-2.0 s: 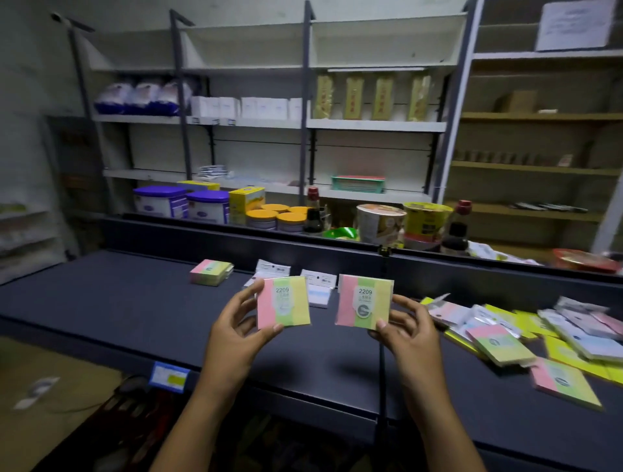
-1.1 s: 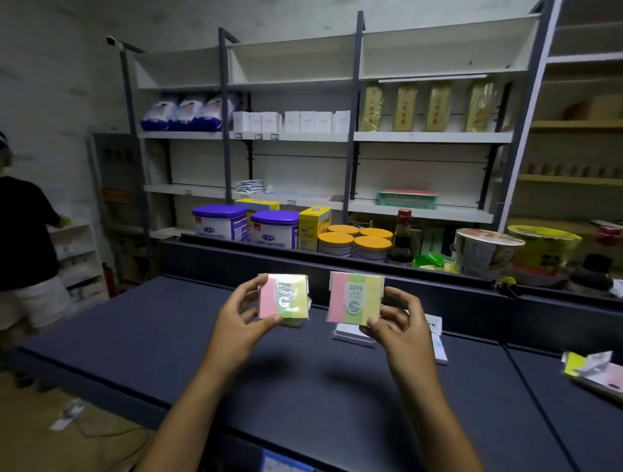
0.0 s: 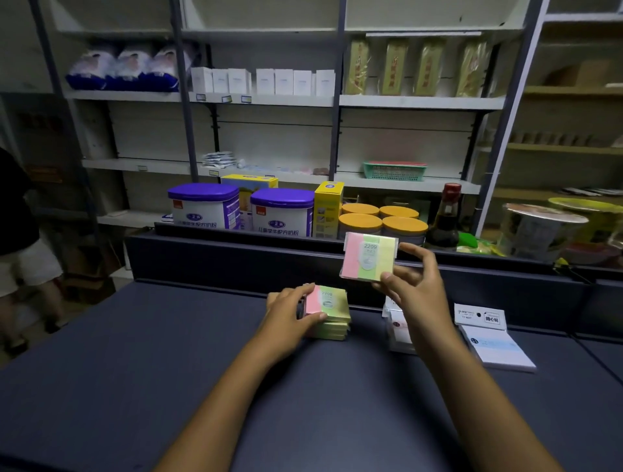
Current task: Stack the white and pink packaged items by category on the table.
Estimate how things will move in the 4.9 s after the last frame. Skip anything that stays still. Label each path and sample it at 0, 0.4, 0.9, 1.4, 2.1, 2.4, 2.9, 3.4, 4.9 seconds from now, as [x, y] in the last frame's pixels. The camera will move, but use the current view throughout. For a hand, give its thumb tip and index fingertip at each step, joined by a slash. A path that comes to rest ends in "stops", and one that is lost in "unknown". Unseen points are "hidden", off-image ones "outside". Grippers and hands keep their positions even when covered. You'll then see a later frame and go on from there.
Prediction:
pink, green and yellow sticky note pack: [369, 257] [368, 264] [349, 277] [327, 298] [318, 298] stops
left hand: [322, 312]/[313, 280] [321, 306]/[313, 284] [285, 292]/[282, 280] [286, 295]/[283, 283] [305, 285]/[305, 274] [394, 309]/[388, 295] outside outside outside
right hand: [383, 273]/[399, 246] [383, 280]/[387, 256] [363, 287]/[360, 271] [342, 300]/[337, 293] [373, 311]/[369, 294] [467, 345]/[467, 319] outside outside outside

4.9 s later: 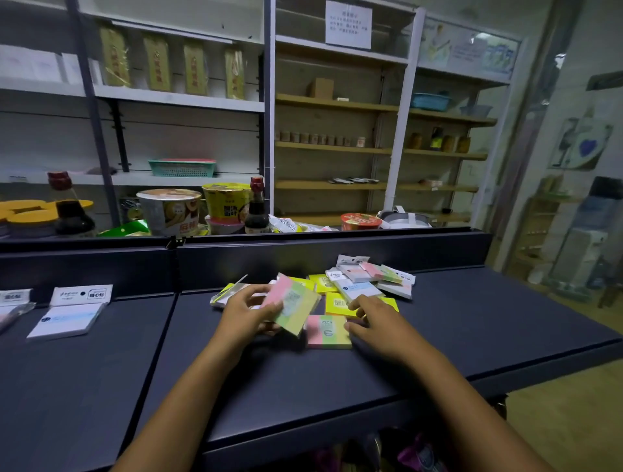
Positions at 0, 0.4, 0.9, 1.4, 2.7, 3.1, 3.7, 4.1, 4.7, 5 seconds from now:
pink, green and yellow sticky note pack: [290, 304] [277, 284] [281, 286] [256, 298] outside outside outside outside outside hidden
pink, green and yellow sticky note pack: [329, 331] [326, 331] [326, 332] [321, 326] [32, 307] outside outside outside outside outside
left hand: [281, 304]/[277, 291] [268, 292]/[263, 282] [269, 302]/[267, 284] [241, 312]/[236, 299] outside outside outside outside outside outside
right hand: [345, 320]/[349, 307] [333, 335]/[341, 311] [328, 345]/[340, 317] [330, 340]/[338, 301] [50, 322]/[36, 297] outside outside outside outside outside

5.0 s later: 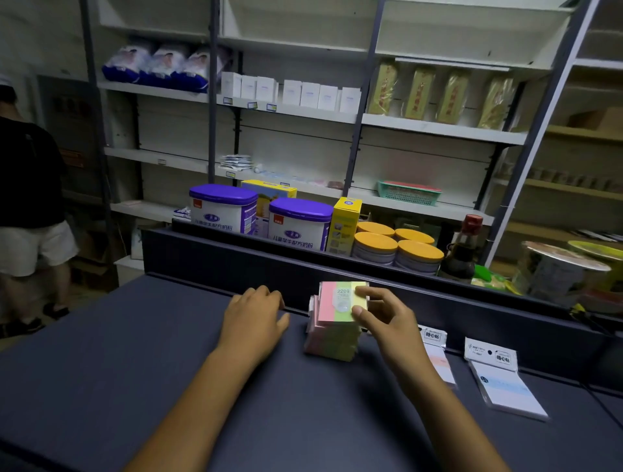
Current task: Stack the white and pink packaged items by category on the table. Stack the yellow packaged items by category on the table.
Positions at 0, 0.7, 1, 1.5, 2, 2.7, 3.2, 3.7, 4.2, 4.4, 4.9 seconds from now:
left hand: [290, 305]/[282, 296] [285, 306]/[283, 301] [327, 304]/[327, 297] [548, 418]/[528, 393] outside outside outside outside outside outside outside
right hand: [354, 307]/[354, 292] [350, 313]/[343, 303] [390, 337]/[394, 317] outside outside outside outside outside outside outside outside

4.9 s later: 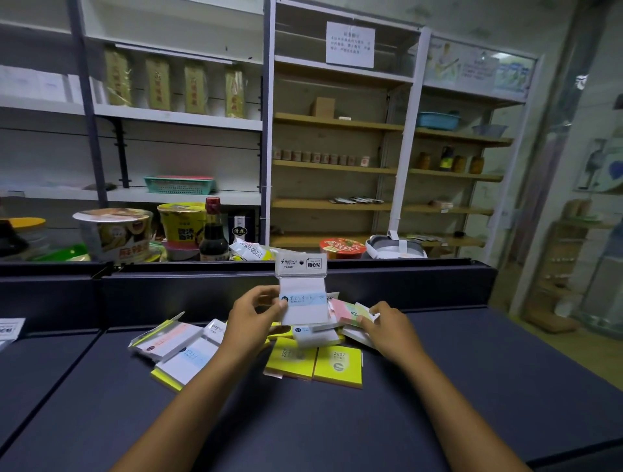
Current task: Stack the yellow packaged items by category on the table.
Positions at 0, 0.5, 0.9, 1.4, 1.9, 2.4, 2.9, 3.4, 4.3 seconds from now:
white memo pack with blue stripe: [303, 292] [299, 293] [296, 288] [278, 294] [109, 334] outside outside outside outside
pink, green and yellow sticky note pack: [351, 313] [347, 312] [350, 312] [345, 317] [225, 329] [45, 336] outside outside outside
left hand: [282, 301]/[284, 292] [279, 302]/[281, 292] [276, 299]/[277, 289] [252, 308]/[252, 293] [63, 352]/[47, 340] outside outside outside outside
right hand: [360, 315]/[371, 312] [345, 313]/[364, 321] [351, 322]/[365, 312] [356, 340]/[363, 319] [230, 358]/[248, 328] [51, 365]/[85, 320] outside outside/[19, 278] outside

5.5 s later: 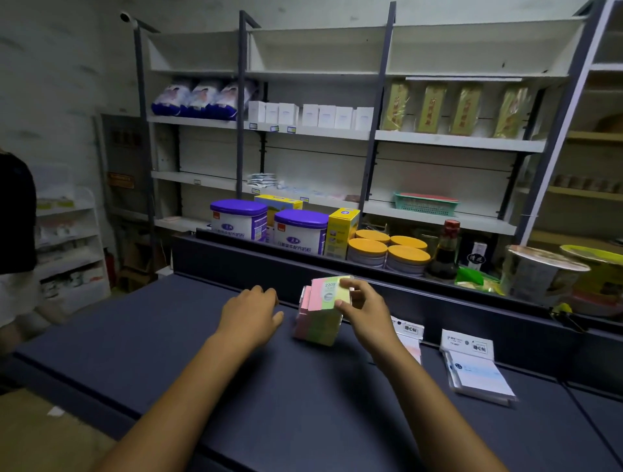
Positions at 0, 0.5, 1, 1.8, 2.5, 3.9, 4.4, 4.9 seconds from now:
left hand: [282, 306]/[274, 296] [277, 301]/[273, 295] [343, 300]/[339, 290] outside outside outside outside outside
right hand: [337, 301]/[340, 282] [330, 301]/[332, 291] [385, 326]/[393, 310] outside outside outside outside outside

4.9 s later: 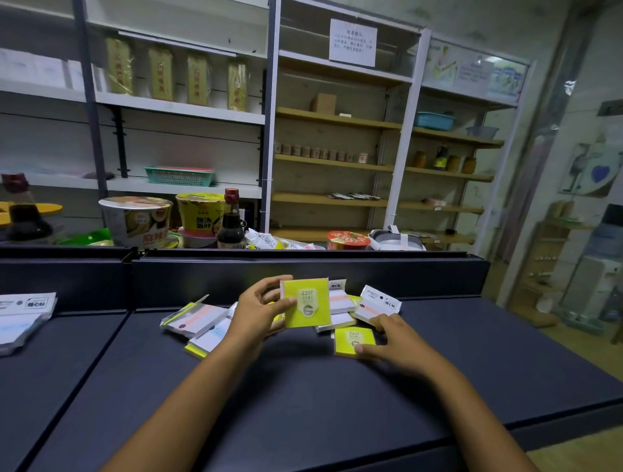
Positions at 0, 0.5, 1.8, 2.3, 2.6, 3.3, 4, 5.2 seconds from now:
yellow sticky note pack: [306, 303] [306, 303] outside outside outside outside outside outside
yellow sticky note pack: [354, 342] [357, 344] [149, 352] outside outside outside outside outside
left hand: [297, 300]/[295, 280] [294, 298]/[292, 282] outside outside outside outside outside outside
right hand: [355, 347]/[363, 318] [352, 370]/[375, 335] [136, 399]/[147, 336] outside outside outside outside outside

